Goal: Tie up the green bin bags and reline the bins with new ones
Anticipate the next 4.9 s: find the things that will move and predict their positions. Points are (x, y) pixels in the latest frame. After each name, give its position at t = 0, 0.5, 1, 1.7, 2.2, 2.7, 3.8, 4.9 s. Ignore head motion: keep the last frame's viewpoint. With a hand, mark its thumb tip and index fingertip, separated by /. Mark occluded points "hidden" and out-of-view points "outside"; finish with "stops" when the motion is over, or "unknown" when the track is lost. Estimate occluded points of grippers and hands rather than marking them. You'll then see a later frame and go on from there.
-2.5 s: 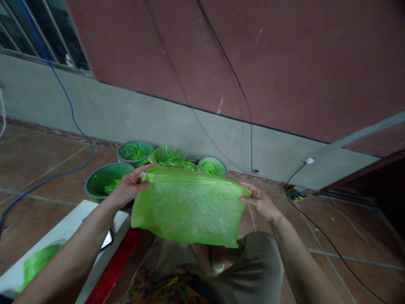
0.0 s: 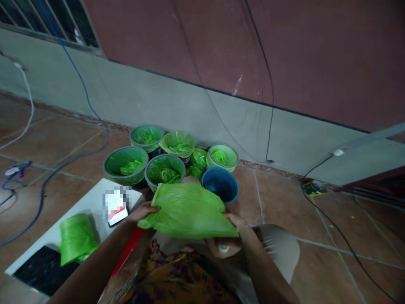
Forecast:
green bin bag: (189, 211) (193, 198) (190, 195) (185, 198) (185, 201) (210, 168) (223, 181) (228, 183)
left hand: (161, 209)/(163, 206) (149, 186)/(144, 170) unknown

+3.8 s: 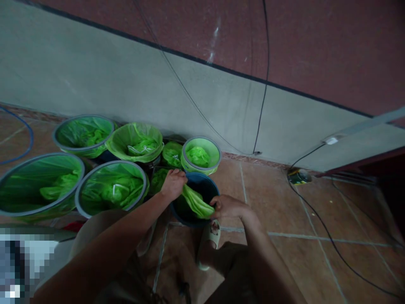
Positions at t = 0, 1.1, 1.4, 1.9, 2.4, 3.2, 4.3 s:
green bin bag: (196, 201) (202, 204) (205, 204) (199, 193) (194, 196) (201, 195) (194, 204)
left hand: (182, 185)/(185, 189) (176, 182)/(178, 183) (188, 174)/(192, 172) (196, 192)/(193, 196) (201, 190)/(199, 200) (168, 187)/(171, 191) (171, 181)/(173, 179)
right hand: (210, 215)/(209, 205) (218, 205)/(215, 204) (213, 213)/(209, 208) (204, 196)/(204, 196) (199, 200)/(198, 204) (233, 206)/(234, 206) (224, 195)/(224, 196)

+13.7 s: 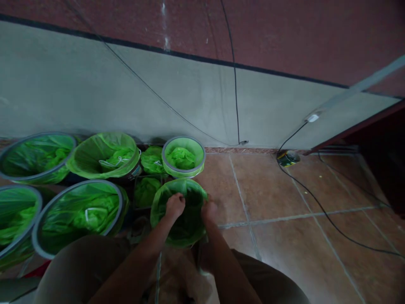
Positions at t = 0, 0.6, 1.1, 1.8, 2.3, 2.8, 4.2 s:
left hand: (182, 198)/(183, 197) (187, 196)/(187, 197) (183, 199)/(181, 200) (184, 196)/(183, 195) (188, 192)/(189, 193) (190, 181)/(190, 183) (173, 182)/(173, 183)
right hand: (206, 203)/(205, 200) (209, 191)/(204, 191) unknown

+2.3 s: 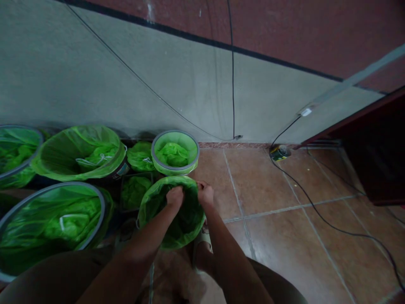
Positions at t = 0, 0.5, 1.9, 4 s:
green bin bag: (172, 212) (172, 214) (172, 213) (166, 218)
grey bin rim ring: (175, 150) (175, 150) (175, 150) (180, 167)
left hand: (181, 191)/(182, 192) (183, 180)/(183, 181) (164, 182)/(165, 182) (137, 161)/(139, 165)

